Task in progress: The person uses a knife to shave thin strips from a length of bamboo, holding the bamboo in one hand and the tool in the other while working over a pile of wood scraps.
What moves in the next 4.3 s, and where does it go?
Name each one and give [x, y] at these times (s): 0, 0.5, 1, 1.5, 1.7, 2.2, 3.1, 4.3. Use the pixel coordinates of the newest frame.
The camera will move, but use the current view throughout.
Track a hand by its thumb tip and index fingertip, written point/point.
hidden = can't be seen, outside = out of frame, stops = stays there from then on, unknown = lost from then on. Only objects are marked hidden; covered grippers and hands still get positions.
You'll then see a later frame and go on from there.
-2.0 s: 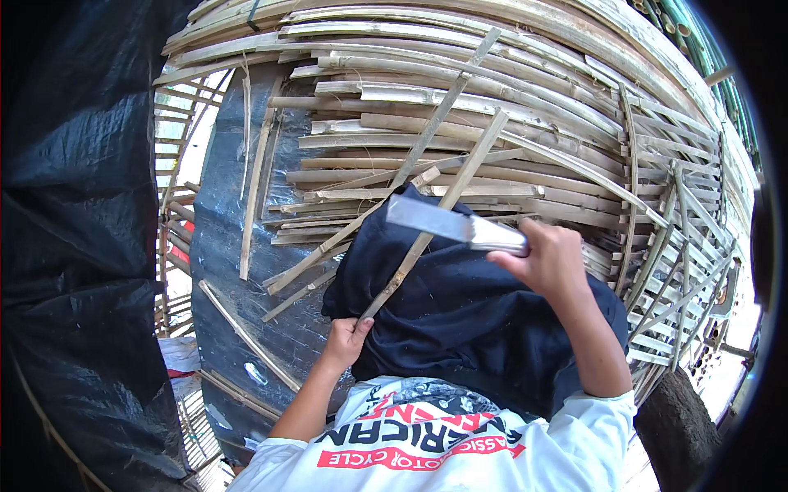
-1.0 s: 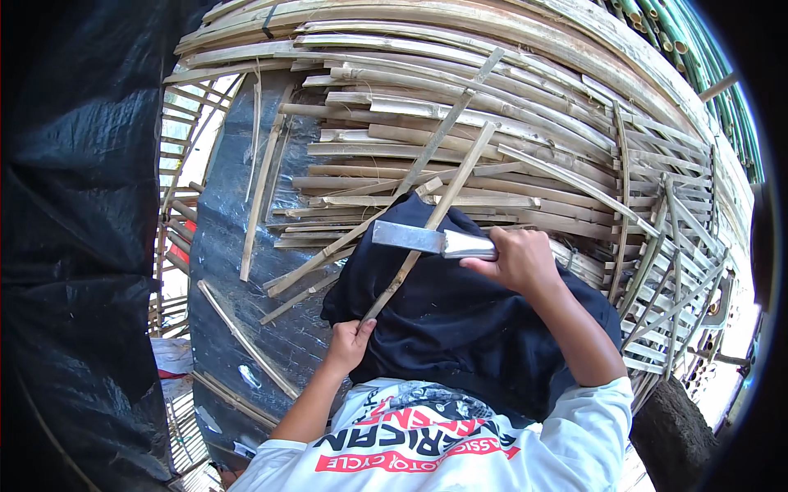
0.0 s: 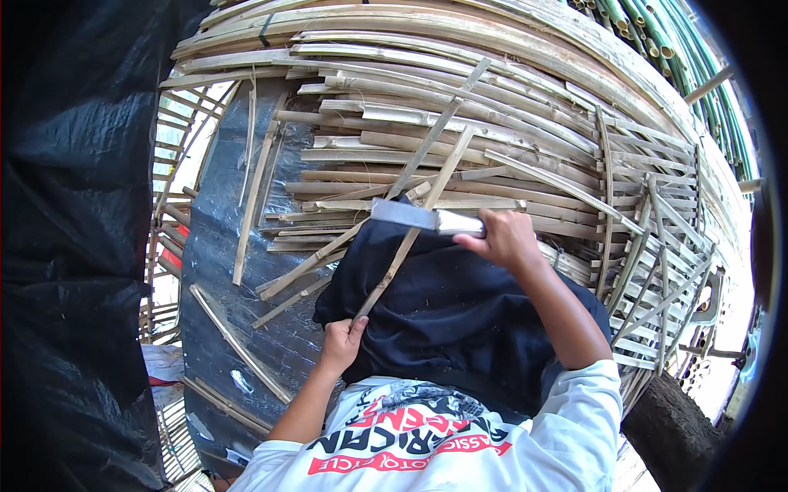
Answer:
flat-bladed knife with silver handle: [435, 220] [497, 184] [571, 116] [464, 196] [534, 109] [459, 265] [544, 163] [537, 287]
thin bamboo strip: [416, 228] [422, 228] [419, 228] [414, 229] [420, 232] [390, 288] [397, 294] [446, 275]
left hand: [367, 318]/[354, 337] [365, 318]/[351, 340] [364, 321]/[350, 343] [364, 317]/[350, 339] [364, 315]/[351, 336] [342, 374]/[336, 394] [355, 383]/[351, 397] [355, 350]/[339, 355]
right hand: [455, 239]/[490, 230] [513, 206]/[544, 215] [576, 133]/[583, 163] [483, 207]/[517, 200] [548, 117]/[571, 143] [474, 287]/[506, 283] [551, 189]/[567, 203] [534, 312]/[528, 328]

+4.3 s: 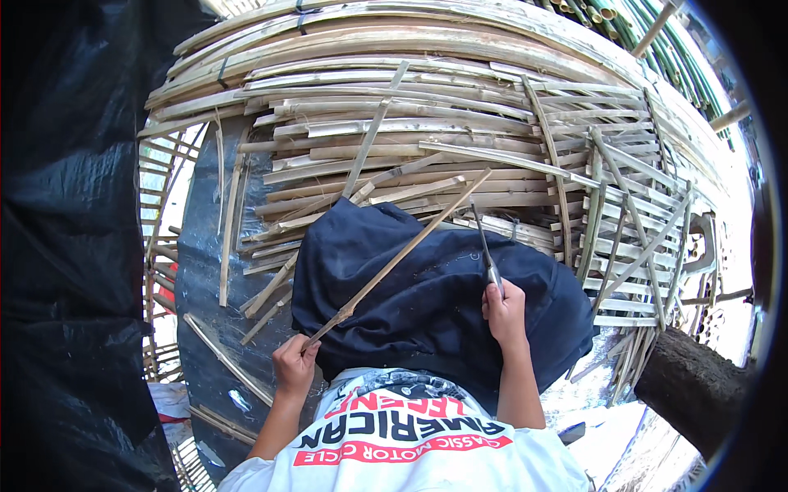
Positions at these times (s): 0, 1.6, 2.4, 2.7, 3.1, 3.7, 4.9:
flat-bladed knife with silver handle: [488, 256] [565, 276] [567, 272] [566, 273] [570, 233] [377, 244] [449, 179]
thin bamboo strip: [396, 261] [390, 277] [408, 269] [405, 268] [429, 280] [377, 239] [355, 231]
left hand: [320, 340]/[308, 348] [470, 269]/[483, 261] [471, 478]/[601, 455] [569, 440]/[602, 460] [348, 331]/[335, 305] [330, 309]/[324, 318] [328, 304]/[325, 314]
right hand: [487, 280]/[489, 300] [533, 272]/[535, 277] [538, 264]/[543, 272] [542, 266]/[544, 267] [539, 227]/[545, 233] [397, 266]/[425, 268] [463, 210]/[483, 219]

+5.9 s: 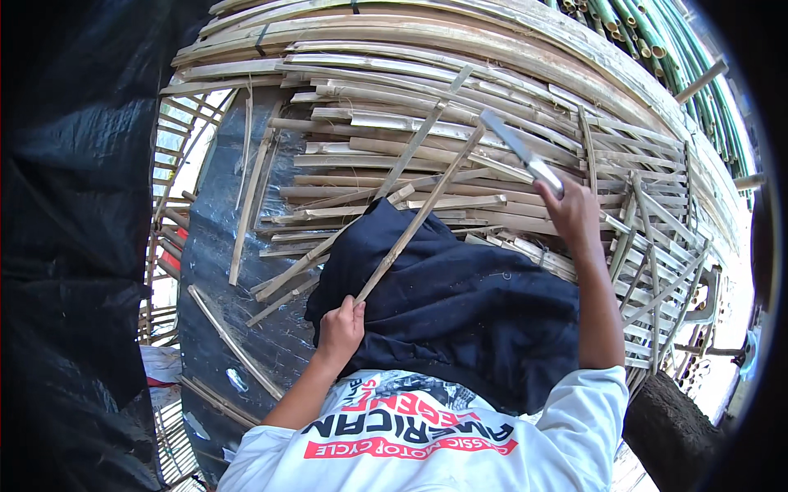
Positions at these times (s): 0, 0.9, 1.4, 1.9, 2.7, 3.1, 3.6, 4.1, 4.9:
flat-bladed knife with silver handle: [526, 154] [497, 182] [433, 244] [476, 242] [473, 244] [415, 260] [418, 256] [489, 204] [539, 139]
thin bamboo strip: [412, 226] [409, 227] [413, 226] [408, 236] [395, 231] [407, 243] [407, 241] [407, 244] [401, 239]
left hand: [363, 303]/[355, 311] [363, 302]/[356, 311] [356, 301]/[355, 315] [355, 310]/[357, 311] [343, 307]/[343, 325] [352, 304]/[348, 327] stops
right hand: [534, 184]/[556, 197] [511, 207]/[538, 214] [444, 270]/[471, 266] [477, 266]/[485, 281] [474, 266]/[480, 284] [428, 283]/[456, 281] [434, 270]/[465, 249] [497, 226]/[524, 225] [536, 173]/[560, 186]

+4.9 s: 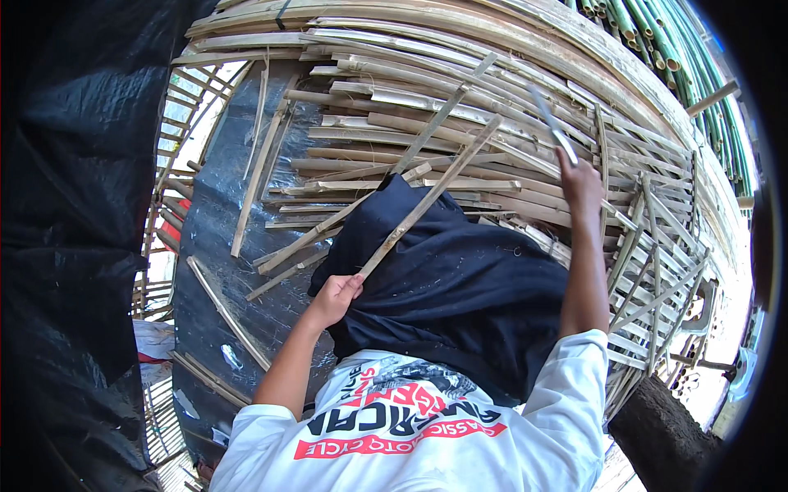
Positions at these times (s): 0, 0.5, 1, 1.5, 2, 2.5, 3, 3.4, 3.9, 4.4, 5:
flat-bladed knife with silver handle: [555, 129] [423, 223] [458, 214] [599, 125] [436, 214] [547, 149] [429, 233] [456, 175] [478, 195] [455, 188] [444, 207]
thin bamboo strip: [415, 215] [412, 216] [421, 214] [415, 214] [411, 214] [411, 209] [405, 213] [399, 202] [414, 206] [416, 210] [421, 213]
right hand: [551, 161]/[572, 177] [443, 240]/[472, 232] [477, 231]/[508, 227] [590, 147]/[600, 174] [454, 231]/[487, 216] [560, 176]/[576, 180] [449, 253]/[482, 241] [476, 192]/[501, 182] [488, 217]/[513, 219] [483, 201]/[516, 199] [470, 208]/[502, 205]

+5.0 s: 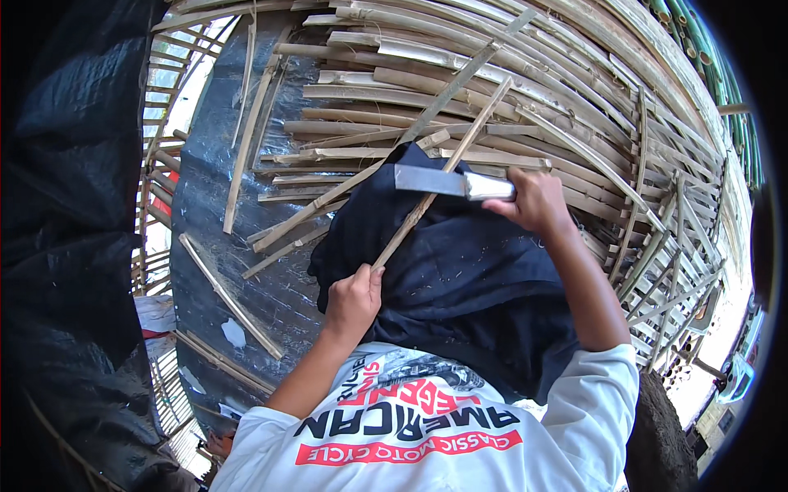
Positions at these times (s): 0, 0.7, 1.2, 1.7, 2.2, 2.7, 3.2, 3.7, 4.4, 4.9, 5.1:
flat-bladed knife with silver handle: [462, 184] [518, 109] [540, 150] [448, 198] [593, 84] [442, 194] [562, 106] [447, 202] [616, 82] [466, 157] [570, 91]
thin bamboo strip: [435, 191] [435, 182] [444, 178] [430, 175] [438, 173] [431, 174] [440, 177] [433, 173] [439, 169] [433, 176] [446, 165]
right hand: [493, 190]/[529, 187] [527, 145]/[559, 154] [554, 176]/[578, 191] [472, 226]/[504, 220] [588, 117]/[599, 139] [462, 215]/[497, 196] [553, 137]/[568, 148] [469, 228]/[506, 217] [600, 106]/[616, 132] [492, 167]/[523, 166] [578, 113]/[596, 134]

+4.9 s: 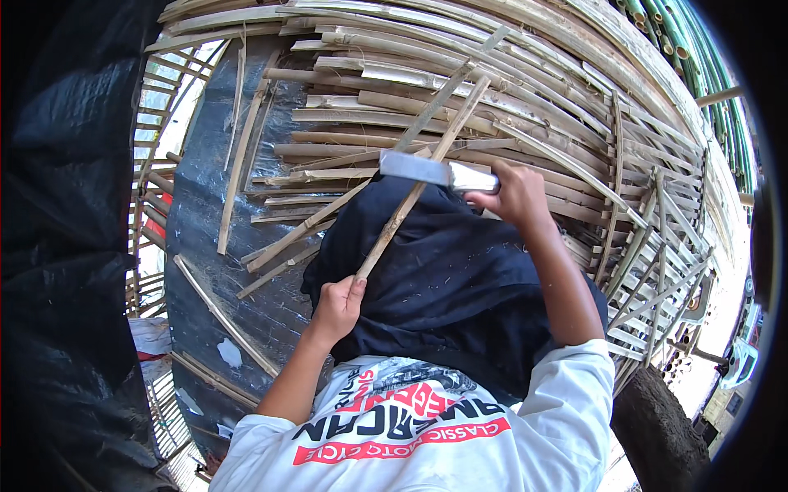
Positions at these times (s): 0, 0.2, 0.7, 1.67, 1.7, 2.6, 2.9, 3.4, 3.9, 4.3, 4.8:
flat-bladed knife with silver handle: [446, 173] [543, 102] [424, 227] [502, 121] [500, 130] [453, 161] [456, 156] [492, 115] [514, 184] [423, 258] [435, 233]
thin bamboo strip: [415, 193] [427, 182] [397, 223] [414, 217] [415, 221] [404, 215] [403, 214] [408, 211] [415, 226] [375, 279] [387, 270]
left hand: [363, 278]/[358, 294] [366, 276]/[359, 291] [344, 320]/[342, 337] [358, 314]/[356, 326] [357, 313]/[356, 325] [357, 308]/[355, 321] [357, 309]/[356, 321] [357, 305]/[356, 319] [347, 320]/[342, 333] [311, 366]/[306, 383] [337, 356]/[333, 369]
right hand: [470, 181]/[501, 178] [551, 123]/[570, 141] [445, 247]/[481, 235] [498, 155]/[524, 167] [499, 159]/[526, 170] [467, 178]/[505, 174] [466, 179]/[501, 175] [481, 162]/[512, 162] [516, 212]/[523, 230] [438, 285]/[468, 273] [449, 255]/[489, 240]

